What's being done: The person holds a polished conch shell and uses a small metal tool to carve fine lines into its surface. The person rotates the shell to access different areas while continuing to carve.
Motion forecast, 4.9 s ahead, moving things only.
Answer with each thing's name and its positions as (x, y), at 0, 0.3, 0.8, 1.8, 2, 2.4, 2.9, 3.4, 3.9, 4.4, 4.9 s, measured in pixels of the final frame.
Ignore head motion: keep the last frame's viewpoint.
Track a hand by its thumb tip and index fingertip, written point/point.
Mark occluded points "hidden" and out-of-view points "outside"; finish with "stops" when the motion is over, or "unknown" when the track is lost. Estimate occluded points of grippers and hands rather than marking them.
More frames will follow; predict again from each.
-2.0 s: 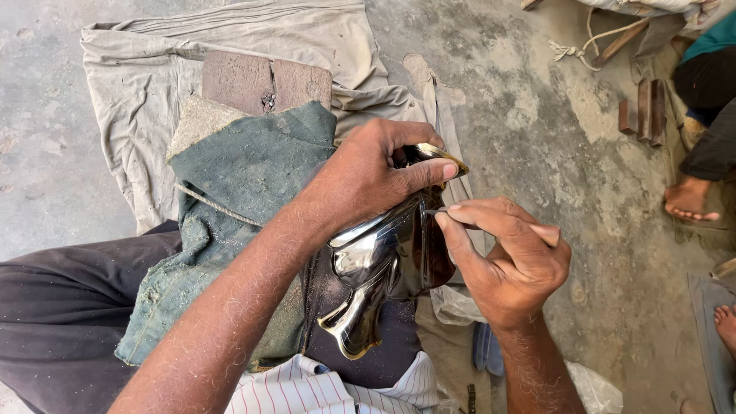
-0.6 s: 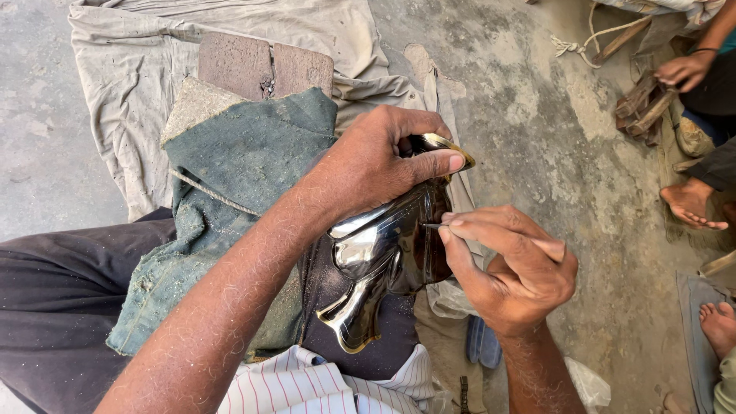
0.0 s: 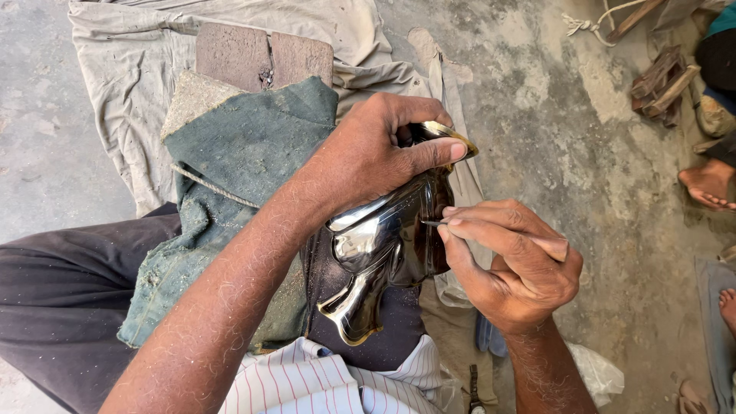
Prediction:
small metal carving tool: (495, 233) (491, 249) (487, 275) (483, 306) (483, 307) (499, 261) (495, 236) (493, 244) (487, 265) (484, 268) (480, 280)
left hand: (464, 156)/(447, 152) (466, 156)/(448, 150) (460, 158)/(448, 150) (459, 157)/(448, 146) (461, 157)/(449, 149) (467, 142)/(454, 128) (462, 144)/(449, 133) (461, 145)/(448, 137) stops
right hand: (449, 226)/(459, 220) (445, 241)/(458, 235) (436, 265)/(450, 259) (436, 295)/(449, 289) (443, 296)/(451, 291) (451, 251)/(470, 251) (440, 234)/(458, 228) (441, 239)/(450, 238) (441, 249)/(454, 245) (436, 254)/(448, 249) (433, 265)/(443, 262)

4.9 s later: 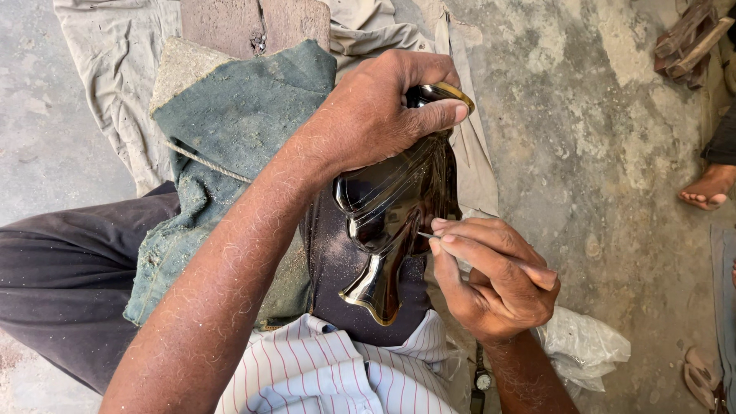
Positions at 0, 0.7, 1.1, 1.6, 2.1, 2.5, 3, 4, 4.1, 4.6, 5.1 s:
small metal carving tool: (488, 254) (482, 267) (479, 277) (477, 281) (521, 277) (492, 242) (485, 238) (482, 257) (482, 256) (484, 266) (479, 276)
left hand: (463, 114)/(454, 105) (468, 115)/(453, 102) (468, 117)/(454, 104) (469, 117)/(455, 104) (477, 119)/(466, 102) (467, 123)/(457, 114) (464, 126)/(454, 115) (460, 129)/(450, 120) (460, 130)/(454, 117) (464, 130)/(455, 120) (466, 130)/(453, 123)
right hand: (438, 240)/(448, 237) (435, 253)/(446, 251) (429, 265)/(441, 262) (427, 273)/(436, 267) (471, 263)/(483, 272) (443, 228)/(459, 224) (440, 223)/(453, 215) (436, 240)/(451, 234) (436, 241)/(451, 232) (433, 254)/(448, 249) (427, 266)/(441, 259)

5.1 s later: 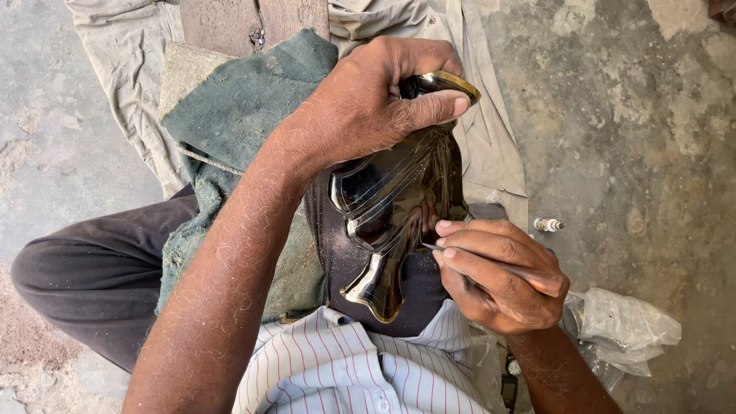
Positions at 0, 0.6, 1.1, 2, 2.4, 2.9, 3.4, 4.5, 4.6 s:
glossy dark conch-like ornament with gold edges: (398, 193) (399, 193) (401, 193) (370, 173) (367, 175) (393, 176) (392, 174) (384, 174) (384, 175)
small metal carving tool: (492, 263) (491, 268) (492, 268) (506, 275) (505, 273) (516, 252) (491, 197) (462, 205) (462, 206)
left hand: (470, 109)/(457, 103) (471, 109)/(459, 99) (473, 107)/(463, 95) (271, 119)/(278, 132) (263, 130)/(275, 131) (344, 99)/(288, 83) (394, 71)/(355, 26) stops
right hand: (439, 255)/(450, 248) (439, 263)/(450, 257) (443, 265)/(452, 257) (476, 286)/(492, 277) (479, 285)/(492, 278) (497, 248)/(505, 245) (448, 200)/(464, 186) (419, 196)/(437, 191) (419, 196)/(435, 192)

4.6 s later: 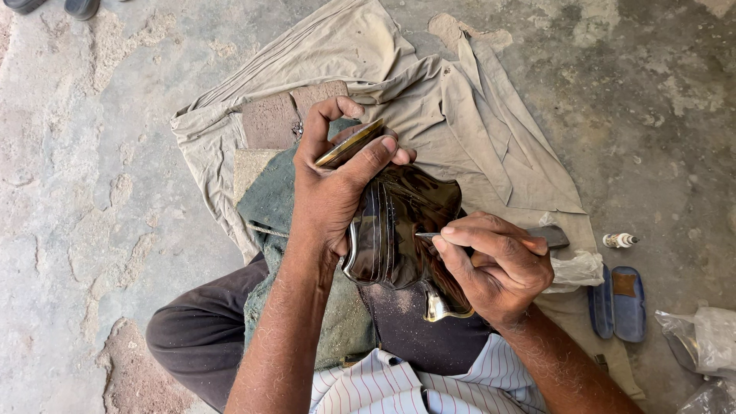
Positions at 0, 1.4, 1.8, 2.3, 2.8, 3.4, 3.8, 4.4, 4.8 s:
small metal carving tool: (481, 239) (483, 240) (486, 236) (486, 233) (486, 233) (483, 234) (483, 236) (501, 238) (499, 239)
left hand: (390, 141)/(360, 113) (390, 143)/(361, 113) (386, 152)/(354, 125) (390, 149)/(362, 121) (393, 150)/(363, 123) (392, 147)/(365, 122) (392, 148)/(365, 123) (394, 149)/(368, 125) (403, 146)/(378, 121)
right hand: (441, 236)/(452, 231) (444, 239)/(454, 236) (451, 238)/(459, 224) (452, 232)/(459, 221) (448, 232)/(458, 223) (443, 235)/(455, 225) (444, 237)/(455, 227) (470, 239)/(482, 231) (455, 239)/(471, 224)

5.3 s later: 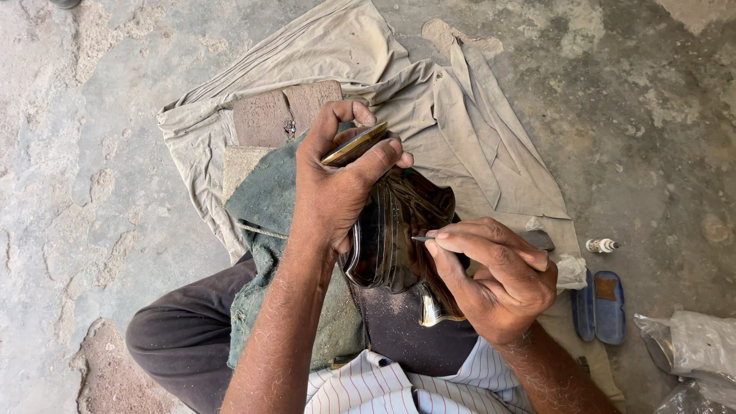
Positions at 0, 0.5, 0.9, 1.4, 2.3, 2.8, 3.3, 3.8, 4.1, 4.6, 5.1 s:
small metal carving tool: (478, 247) (477, 246) (478, 260) (483, 280) (482, 279) (480, 291) (485, 291) (480, 277) (479, 275) (480, 296) (479, 303)
right hand: (435, 244)/(445, 234) (431, 243)/(441, 235) (430, 259)/(444, 254) (439, 269)/(452, 265) (439, 270)/(448, 265) (434, 283)/(445, 278) (440, 281)/(448, 284) (434, 265)/(446, 258) (435, 266)/(443, 259) (434, 287)/(444, 277) (435, 295)/(443, 288)

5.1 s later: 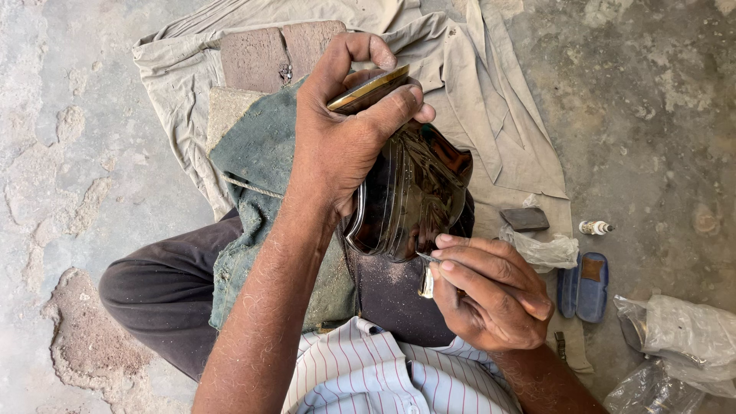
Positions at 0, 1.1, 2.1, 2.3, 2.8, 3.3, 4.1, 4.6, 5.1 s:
glossy dark conch-like ornament with gold edges: (408, 187) (398, 181) (401, 185) (406, 184) (396, 208) (384, 187) (390, 194) stops
small metal carving tool: (483, 279) (488, 280) (503, 235) (507, 209) (410, 342) (510, 219) (479, 218) stops
left hand: (415, 94)/(393, 62) (394, 76)/(366, 51) (376, 94)/(342, 57) (365, 116)/(325, 91) (353, 89)/(342, 65) (358, 85)/outside (400, 90)/(384, 41) (404, 91)/(389, 39) (405, 90)/(388, 33)
right hand: (435, 268)/(446, 261) (433, 267)/(452, 255) (479, 230)/(486, 220) (496, 210)/(503, 198) (421, 337)/(403, 335) (465, 216)/(477, 207) (432, 210)/(447, 204) (438, 204)/(452, 197) (430, 217)/(444, 209)

